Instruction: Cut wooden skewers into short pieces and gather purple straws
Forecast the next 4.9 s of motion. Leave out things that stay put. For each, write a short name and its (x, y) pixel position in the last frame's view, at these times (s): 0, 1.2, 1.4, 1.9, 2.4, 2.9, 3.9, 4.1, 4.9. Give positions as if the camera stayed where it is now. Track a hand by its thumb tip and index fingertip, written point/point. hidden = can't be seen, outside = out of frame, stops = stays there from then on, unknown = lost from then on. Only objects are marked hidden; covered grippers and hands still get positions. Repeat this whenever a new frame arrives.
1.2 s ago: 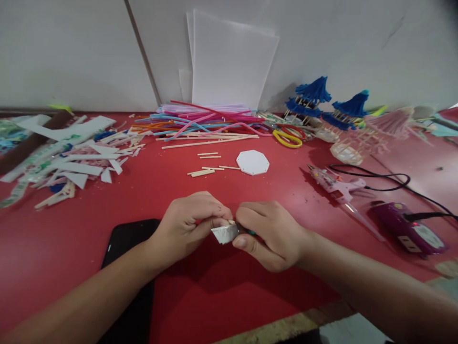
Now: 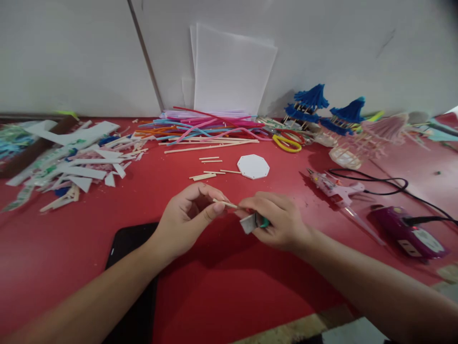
black and green utility knife: (263, 222) (253, 225) (253, 225) (253, 227) (254, 231) (280, 194) (253, 228) (253, 230) (255, 232)
short wooden skewer piece: (225, 204) (231, 218) (232, 218) (233, 221) (233, 225) (234, 230) (234, 218) (233, 220) (235, 223)
left hand: (224, 205)/(221, 204) (218, 224)/(235, 222) (220, 224)/(236, 224) (220, 228)/(234, 227) (228, 229)/(234, 234) (226, 230)/(235, 234) (225, 220)/(233, 226) (228, 219)/(234, 226) (231, 221)/(235, 230)
right hand: (248, 214)/(241, 213) (236, 232)/(243, 230) (236, 233)/(243, 230) (236, 234)/(243, 233) (238, 238)/(245, 235) (263, 194)/(266, 198) (237, 236)/(245, 234) (237, 236)/(247, 235) (238, 240)/(250, 238)

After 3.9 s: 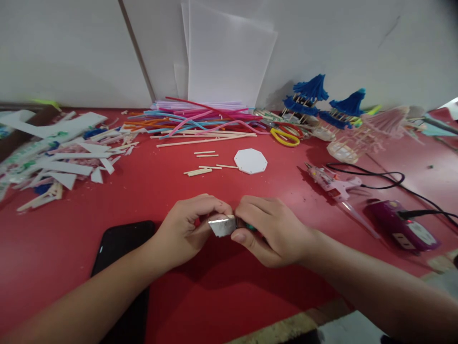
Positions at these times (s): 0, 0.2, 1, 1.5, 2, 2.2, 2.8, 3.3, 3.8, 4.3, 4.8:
black and green utility knife: (250, 226) (250, 228) (252, 230) (284, 176) (250, 232) (250, 231) (248, 229) (249, 230) (250, 227) (252, 227) (271, 195)
short wooden skewer piece: (230, 216) (230, 217) (231, 220) (231, 233) (228, 218) (228, 218) (228, 219) (228, 221) (228, 219) (225, 218) (226, 231)
left hand: (221, 218)/(229, 224) (224, 217)/(230, 224) (227, 219)/(232, 228) (225, 228)/(232, 246) (223, 218)/(227, 227) (224, 218)/(228, 228) (224, 220)/(226, 229) (224, 222)/(225, 233) (224, 220)/(225, 232) (219, 219)/(223, 233) (215, 220)/(224, 237)
right hand: (234, 236)/(242, 232) (233, 235)/(243, 234) (235, 240)/(247, 236) (264, 182)/(275, 195) (232, 241)/(244, 238) (232, 240)/(244, 237) (231, 238)/(244, 237) (232, 240)/(243, 238) (232, 238)/(245, 235) (232, 237)/(249, 234) (252, 199)/(263, 206)

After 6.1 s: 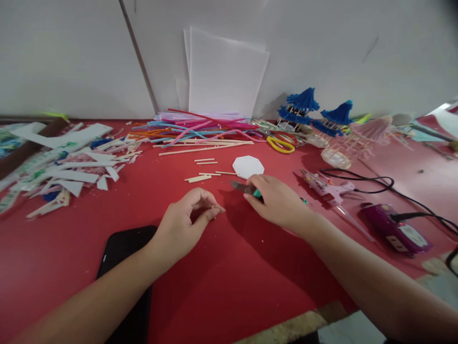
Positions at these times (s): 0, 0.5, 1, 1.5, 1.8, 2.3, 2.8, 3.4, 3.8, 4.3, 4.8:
black and green utility knife: (266, 196) (265, 202) (265, 202) (265, 202) (265, 202) (265, 202) (265, 202) (265, 202) (265, 202) (263, 197) (250, 204)
short wooden skewer piece: (218, 208) (218, 212) (215, 215) (214, 212) (215, 213) (218, 215) (218, 215) (216, 219) (215, 225) stops
short wooden skewer piece: (225, 173) (225, 173) (224, 177) (222, 211) (222, 212) (222, 212) (222, 211) (223, 209) (225, 210) (208, 197) (210, 197)
left hand: (218, 208)/(214, 208) (218, 214)/(219, 214) (217, 213)/(219, 214) (214, 214)/(214, 216) (214, 215)/(218, 217) (222, 217)/(221, 218) (221, 215)/(219, 217) (219, 212)/(217, 206) (221, 211)/(222, 205) (211, 199)/(212, 199) (207, 198)/(212, 205)
right hand: (249, 193)/(249, 188) (235, 174)/(232, 171) (232, 179)/(226, 179) (225, 214)/(218, 219) (225, 214)/(221, 222) (224, 217)/(223, 223) (222, 216)/(226, 224) (223, 218)/(229, 222) (223, 216)/(231, 221) (257, 201)/(262, 195) (242, 210)/(239, 200)

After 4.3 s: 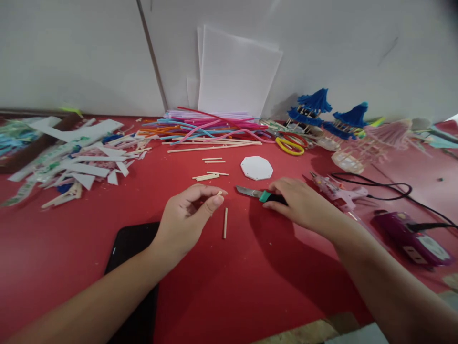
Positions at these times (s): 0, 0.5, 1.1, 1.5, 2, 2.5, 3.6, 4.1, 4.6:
black and green utility knife: (273, 198) (265, 204) (246, 205) (243, 206) (244, 207) (244, 208) (249, 206) (245, 209) (247, 204)
short wooden skewer piece: (219, 195) (221, 195) (215, 198) (223, 201) (224, 201) (224, 203) (223, 201) (225, 203) (223, 200)
left hand: (222, 197)/(222, 197) (218, 196)/(222, 203) (218, 199)/(221, 203) (218, 205)/(224, 207) (219, 205)/(224, 209) (220, 208)/(226, 208) (220, 205)/(225, 209) (217, 212)/(227, 211) (221, 205)/(225, 209)
right hand: (265, 202)/(270, 196) (253, 210)/(249, 199) (234, 210)/(236, 211) (231, 214)/(235, 215) (231, 216)/(236, 216) (233, 217)/(237, 217) (236, 212)/(245, 215) (229, 219)/(242, 221) (232, 212)/(240, 213)

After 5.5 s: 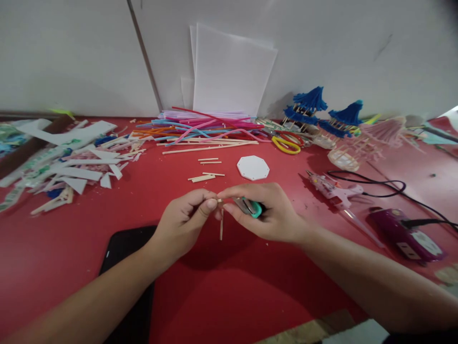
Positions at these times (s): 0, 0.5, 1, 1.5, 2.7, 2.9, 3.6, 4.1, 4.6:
black and green utility knife: (256, 208) (256, 208) (256, 208) (248, 213) (277, 198) stops
short wooden skewer piece: (219, 201) (223, 200) (224, 202) (223, 205) (192, 185) (193, 182) (212, 196) (213, 199) (211, 202)
short wooden skewer piece: (213, 174) (213, 174) (213, 174) (213, 174) (211, 174) (216, 173) (214, 195) (215, 198) (214, 200)
left hand: (218, 200)/(219, 214) (224, 204)/(225, 217) (225, 203)/(227, 216) (229, 205)/(225, 217) (192, 177)/(185, 171) (196, 179)/(189, 174) (212, 201)/(215, 200) (209, 207)/(213, 204) (205, 210)/(211, 211)
right hand: (234, 210)/(221, 201) (236, 212)/(227, 207) (237, 211)/(227, 208) (233, 214)/(229, 210) (220, 177)/(221, 175) (227, 173)/(225, 175) (220, 194)/(217, 188) (215, 199)/(213, 200) (214, 202)/(211, 206)

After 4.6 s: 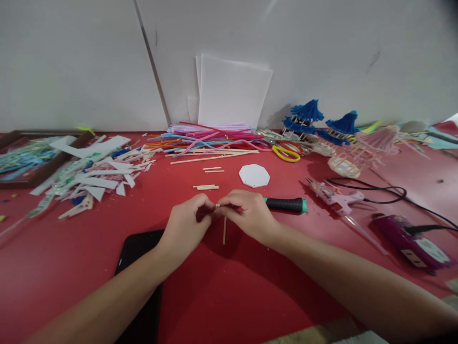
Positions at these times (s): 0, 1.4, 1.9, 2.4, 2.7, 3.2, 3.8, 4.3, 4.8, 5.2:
short wooden skewer piece: (215, 207) (217, 212) (218, 213) (197, 194) (181, 189) (180, 188) (215, 205) stops
short wooden skewer piece: (218, 205) (219, 210) (220, 212) (228, 226) stops
short wooden skewer piece: (208, 188) (208, 188) (208, 188) (208, 188) (208, 188) (204, 189) (222, 205) (220, 209) stops
left hand: (210, 215)/(215, 216) (221, 208)/(216, 194) (224, 209)/(215, 196) (202, 191)/(197, 189) (184, 185)/(184, 180) (185, 184)/(182, 180) (215, 210)/(217, 200) (215, 217)/(215, 203) (213, 218)/(219, 209) (213, 218)/(217, 210)
right hand: (218, 208)/(215, 211) (220, 233)/(207, 194) (221, 234)/(212, 198) (231, 248)/(227, 213) (218, 194)/(217, 189) (213, 189)/(214, 190) (220, 207)/(222, 205) (216, 215)/(219, 216) stops

